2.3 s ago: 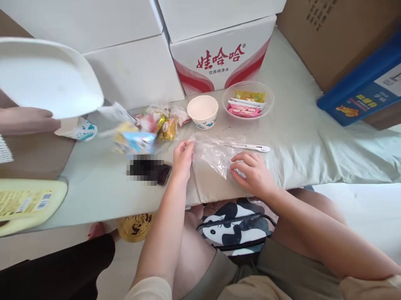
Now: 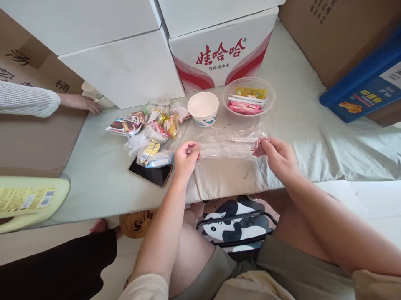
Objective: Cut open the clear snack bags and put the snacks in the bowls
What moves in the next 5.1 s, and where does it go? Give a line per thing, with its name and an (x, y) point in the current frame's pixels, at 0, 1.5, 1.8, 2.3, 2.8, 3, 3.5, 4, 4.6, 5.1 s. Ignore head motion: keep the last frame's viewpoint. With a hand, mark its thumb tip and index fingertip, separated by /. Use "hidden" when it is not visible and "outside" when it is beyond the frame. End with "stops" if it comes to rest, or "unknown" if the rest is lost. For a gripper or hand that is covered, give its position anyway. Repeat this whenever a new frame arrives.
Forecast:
empty clear plastic bag: (228, 145) (238, 170) (243, 170) (230, 158) (233, 171) (227, 161) (227, 152) (230, 156) stops
left hand: (202, 145)/(199, 146) (213, 155)/(215, 145) (220, 156)/(213, 141) (225, 151)/(225, 149) (211, 145)/(212, 153) (219, 152)/(213, 144) (225, 152)/(220, 148) (211, 147)/(209, 149) (216, 152)/(208, 143) (231, 163)/(229, 156)
right hand: (259, 140)/(255, 149) (243, 162)/(241, 144) (240, 164)/(242, 165) (238, 153)/(238, 149) (251, 147)/(245, 147) (242, 149)/(244, 133) (239, 154)/(237, 150) (248, 146)/(247, 149) (241, 152)/(246, 142) (233, 167)/(238, 167)

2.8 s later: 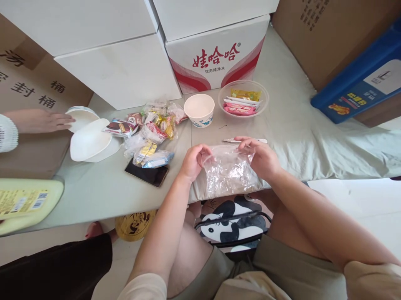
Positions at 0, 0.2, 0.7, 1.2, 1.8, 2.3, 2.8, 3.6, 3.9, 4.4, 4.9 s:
empty clear plastic bag: (228, 171) (223, 161) (223, 152) (226, 157) (225, 154) (227, 155) (228, 158) (213, 124) hidden hidden hidden
clear plastic snack bag: (177, 112) (177, 112) (177, 112) (177, 112) (177, 112) (177, 112) (177, 112) (177, 112) (177, 112) (177, 115) (168, 111)
red snack packets: (178, 114) (178, 114) (178, 114) (178, 114) (178, 114) (178, 114) (178, 114) (178, 114) (178, 114) (177, 117) (169, 112)
left hand: (207, 146)/(208, 153) (215, 152)/(209, 145) (220, 152)/(215, 149) (206, 147)/(205, 150) (212, 153)/(204, 144) (226, 163)/(225, 157) (222, 160)/(223, 162) (210, 151)/(214, 162) (205, 151)/(214, 162) (206, 149)/(216, 162) (207, 149)/(216, 162)
right hand: (245, 147)/(239, 147) (237, 150)/(239, 134) (234, 154)/(232, 150) (242, 146)/(242, 149) (235, 152)/(241, 143) (228, 167)/(233, 167) (229, 161)/(231, 149) (213, 131)/(215, 128) (195, 118)/(198, 117) (183, 115)/(184, 108) (177, 120)/(176, 110)

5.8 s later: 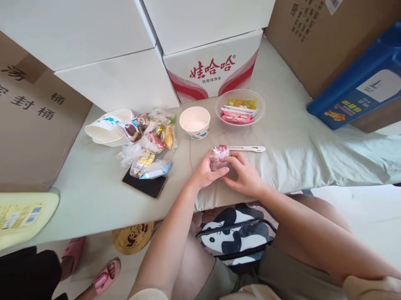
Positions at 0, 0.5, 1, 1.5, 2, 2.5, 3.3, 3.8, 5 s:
clear plastic snack bag: (219, 157) (211, 154) (206, 155) (208, 155) (208, 155) (207, 156) (205, 154) (206, 157) (211, 164)
red snack packets: (219, 157) (211, 154) (205, 156) (207, 156) (207, 156) (206, 157) (205, 155) (207, 159) (217, 173)
white utility knife: (246, 148) (243, 146) (224, 156) (220, 158) (222, 161) (219, 159) (244, 145) (239, 146) (227, 153)
left hand: (230, 167)/(224, 152) (210, 154)/(200, 146) (205, 162)/(197, 146) (206, 161)/(199, 147) (206, 161)/(200, 147) (206, 162)/(199, 148) (204, 160)/(194, 144) (205, 161)/(204, 155) (200, 152)/(202, 156)
right hand: (225, 174)/(221, 161) (250, 149)/(249, 148) (230, 160)/(227, 160) (231, 161)/(235, 170) (228, 165)/(229, 163) (227, 160)/(228, 166) (253, 145)/(250, 144) (246, 149)/(242, 150) (224, 173)/(220, 160)

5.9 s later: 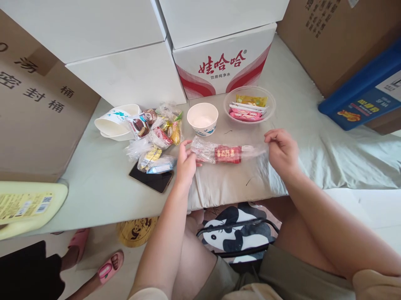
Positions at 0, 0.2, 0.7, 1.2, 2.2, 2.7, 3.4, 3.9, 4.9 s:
clear plastic snack bag: (226, 153) (225, 155) (221, 156) (220, 156) (219, 160) (216, 165) (220, 177) (219, 177) (214, 175)
red snack packets: (228, 154) (228, 156) (228, 157) (228, 156) (230, 159) (229, 161) (231, 168) (231, 170) (224, 174)
left hand: (197, 155)/(192, 143) (203, 154)/(198, 142) (197, 148)/(197, 151) (197, 149)/(197, 153) (195, 149)/(195, 154) (193, 148)/(193, 153) (215, 161)/(212, 169) (210, 159)/(212, 161) (202, 149)/(202, 155)
right hand: (270, 143)/(264, 144) (255, 148)/(250, 144) (247, 154)/(246, 156) (247, 158)/(247, 161) (240, 170)/(256, 179) (241, 177)/(250, 178) (236, 173)/(228, 156) (235, 174)/(228, 158) (229, 176)/(225, 163)

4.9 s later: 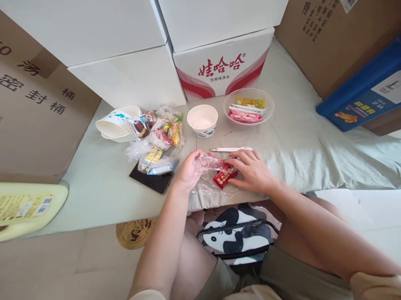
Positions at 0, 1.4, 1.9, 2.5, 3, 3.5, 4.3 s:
clear plastic snack bag: (214, 176) (214, 175) (212, 171) (211, 170) (212, 170) (222, 170) (216, 173)
red snack packets: (224, 175) (226, 174) (225, 177) (227, 176) (229, 176) (264, 140) (217, 89)
left hand: (202, 150)/(202, 156) (205, 150)/(204, 159) (193, 147)/(194, 153) (193, 148)/(194, 154) (195, 149)/(195, 154) (196, 148)/(197, 154) (198, 151)/(199, 160)
right hand: (229, 177)/(225, 164) (231, 177)/(225, 167) (230, 177)/(226, 171) (228, 175)/(230, 172) (231, 176)/(228, 171) (261, 140)/(257, 140) (214, 98)/(218, 90)

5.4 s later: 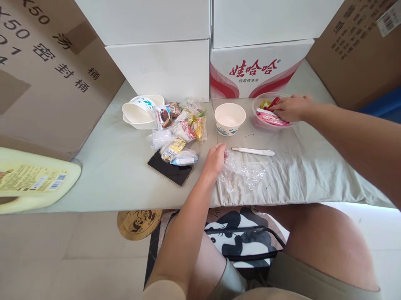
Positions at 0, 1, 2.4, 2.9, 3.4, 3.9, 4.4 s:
clear plastic snack bag: (243, 172) (244, 167) (242, 168) (240, 169) (240, 169) (246, 166) (250, 161)
red snack packets: (274, 103) (285, 104) stops
left hand: (224, 145)/(224, 155) (231, 155)/(225, 151) (221, 157)/(220, 143) (215, 155)/(215, 142) stops
right hand: (270, 102)/(274, 105) (267, 169)/(264, 169) (275, 170)/(260, 168) (270, 175)/(265, 179) (266, 172)/(263, 175) (275, 163)/(284, 150) (288, 154)/(287, 150)

